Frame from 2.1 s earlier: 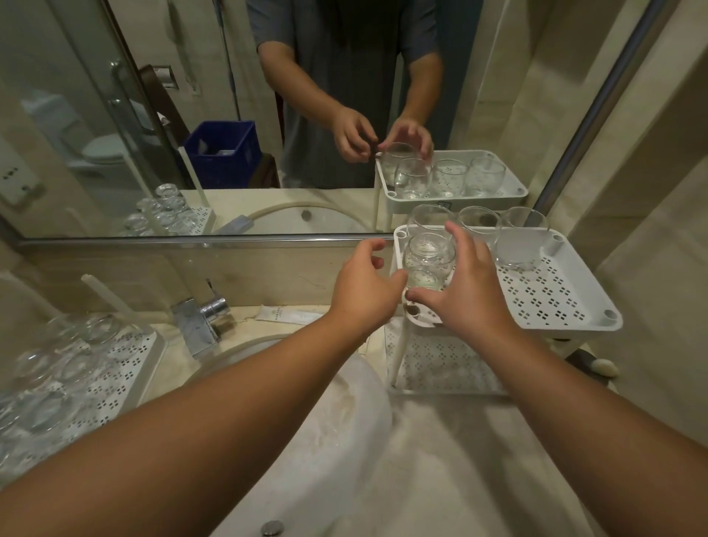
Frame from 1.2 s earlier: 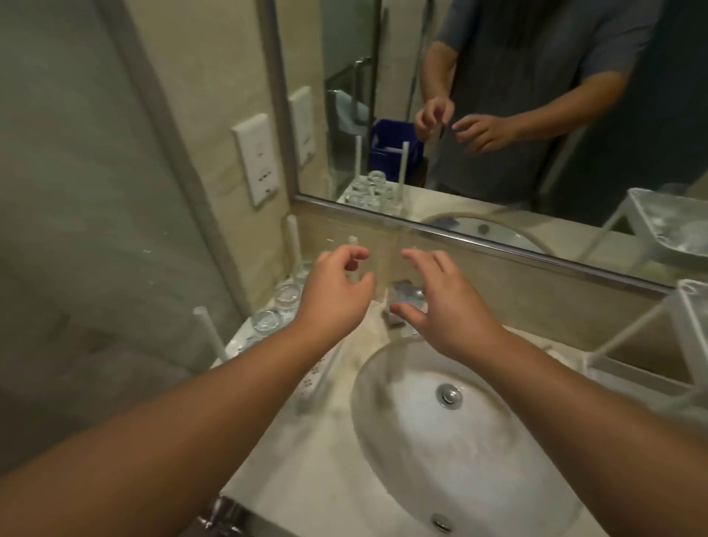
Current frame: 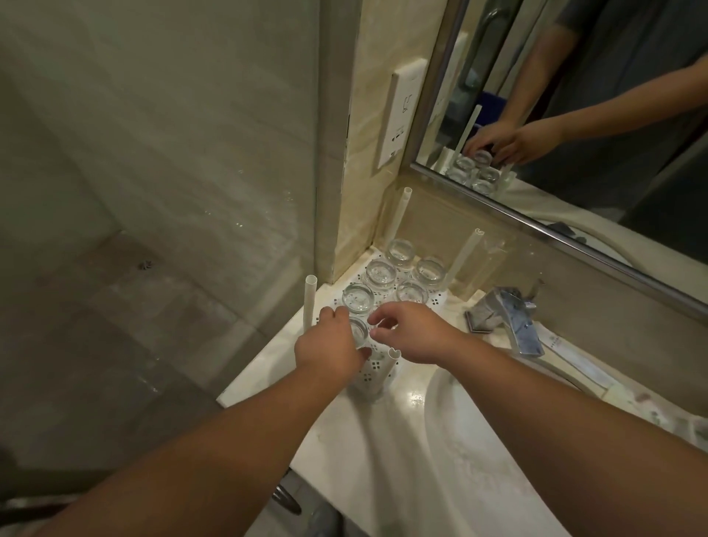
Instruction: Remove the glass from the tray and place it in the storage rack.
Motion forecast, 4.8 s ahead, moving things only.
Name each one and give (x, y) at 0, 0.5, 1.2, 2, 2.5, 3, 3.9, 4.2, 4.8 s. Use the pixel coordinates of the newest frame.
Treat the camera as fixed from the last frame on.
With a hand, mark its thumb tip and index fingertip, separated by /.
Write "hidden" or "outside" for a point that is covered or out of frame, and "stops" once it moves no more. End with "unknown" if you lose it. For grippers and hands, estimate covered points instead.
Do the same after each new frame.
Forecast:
clear drinking glass: (355, 333) (353, 334) (383, 279) (453, 264) (575, 323) outside outside outside outside
left hand: (369, 344)/(342, 309) (368, 343)/(351, 311) (398, 302)/(383, 247) (464, 327)/(431, 228) (574, 376)/(583, 274) outside outside outside outside
right hand: (369, 329)/(368, 322) (371, 331)/(370, 329) (408, 265)/(404, 270) (426, 294)/(488, 216) (573, 364)/(626, 280) outside outside outside outside

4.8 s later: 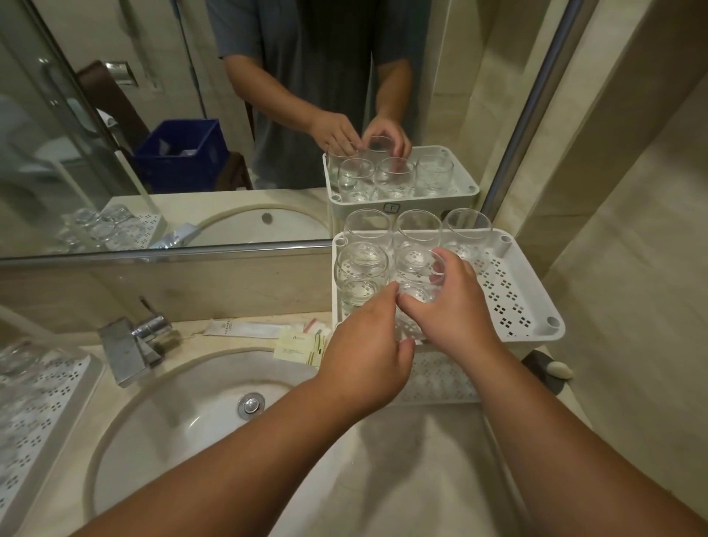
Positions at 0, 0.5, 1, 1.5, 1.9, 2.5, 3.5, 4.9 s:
left hand: (410, 331)/(395, 273) (416, 334)/(397, 270) (417, 334)/(396, 271) (370, 322)/(372, 280) (162, 327)/(155, 288) outside outside outside
right hand: (396, 292)/(432, 247) (397, 288)/(436, 243) (396, 287)/(440, 240) (403, 285)/(429, 236) (193, 298)/(195, 242) outside outside outside

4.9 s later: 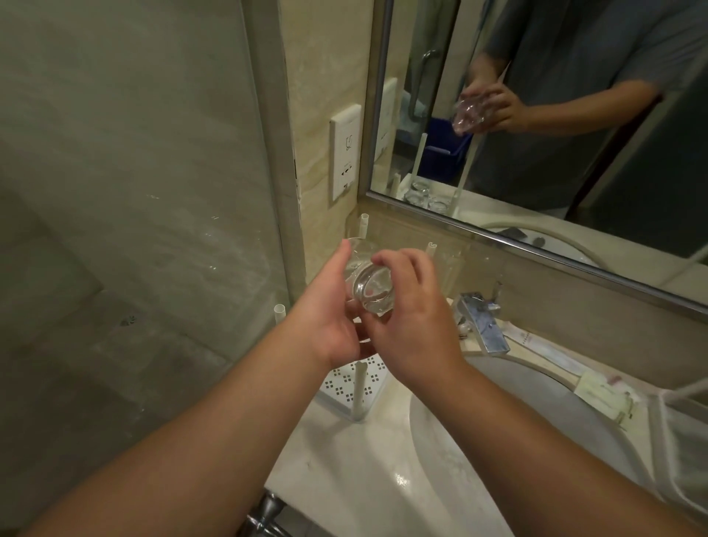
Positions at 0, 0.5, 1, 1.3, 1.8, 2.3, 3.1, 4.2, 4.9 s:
clear drinking glass: (370, 281) (378, 268) (413, 270) (470, 287) outside outside outside outside outside
left hand: (356, 237)/(396, 284) (395, 260)/(365, 242) (443, 304)/(407, 237) (497, 328)/(463, 247) outside outside outside outside outside
right hand: (362, 309)/(374, 261) (371, 301)/(403, 251) (395, 313)/(438, 236) (437, 320)/(500, 254) (657, 386)/outside outside outside outside outside

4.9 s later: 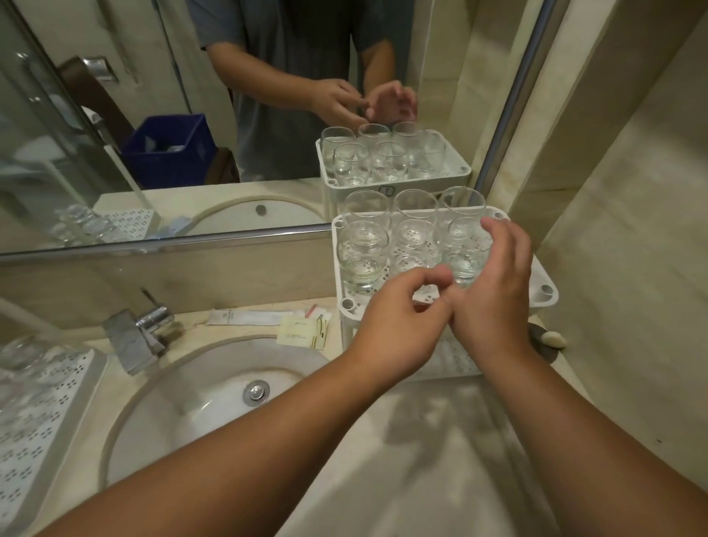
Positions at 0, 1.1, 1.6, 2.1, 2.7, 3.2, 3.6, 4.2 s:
left hand: (453, 294)/(457, 279) outside outside outside outside outside outside outside
right hand: (445, 274)/(483, 223) outside outside outside outside outside outside outside

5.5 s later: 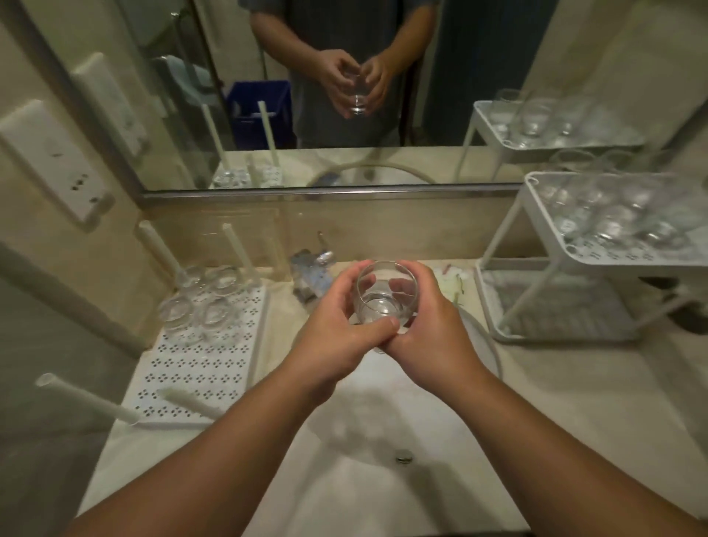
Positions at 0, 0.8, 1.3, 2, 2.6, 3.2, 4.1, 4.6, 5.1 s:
clear drinking glass: (385, 297) (568, 331) (561, 317) (528, 310) (541, 312) hidden hidden hidden hidden
clear drinking glass: (218, 320) (218, 320) (218, 320) (218, 320) (218, 320) (218, 320) (213, 313) (216, 324) (203, 285)
left hand: (396, 327)/(379, 264) (584, 352)/(567, 316) (583, 336)/(540, 317) (565, 331)/(527, 311) (539, 335)/(517, 328) (365, 321)/(360, 309) (147, 313)/(149, 303) (152, 321)/(155, 313) (160, 308)/(162, 307)
right hand: (363, 335)/(391, 263) (552, 356)/(570, 308) (547, 338)/(560, 296) (519, 326)/(531, 291) (533, 330)/(553, 304) (385, 329)/(386, 311) (206, 330)/(200, 296) (200, 343)/(206, 307) (182, 306)/(189, 268)

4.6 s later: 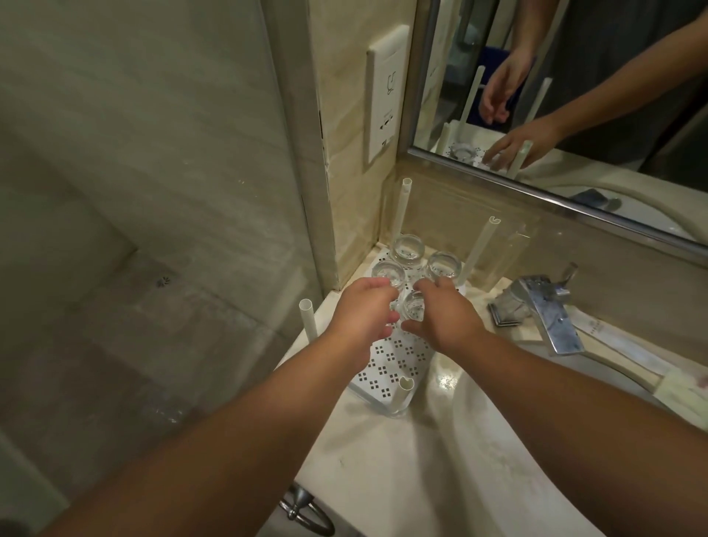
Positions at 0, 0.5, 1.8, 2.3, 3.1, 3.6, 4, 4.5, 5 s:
clear drinking glass: (415, 307) (445, 274) (704, 324) outside outside outside outside outside outside
left hand: (392, 290)/(394, 282) (418, 288)/(420, 287) outside outside unknown
right hand: (401, 323)/(416, 287) (427, 291)/(444, 252) (662, 401)/outside outside unknown

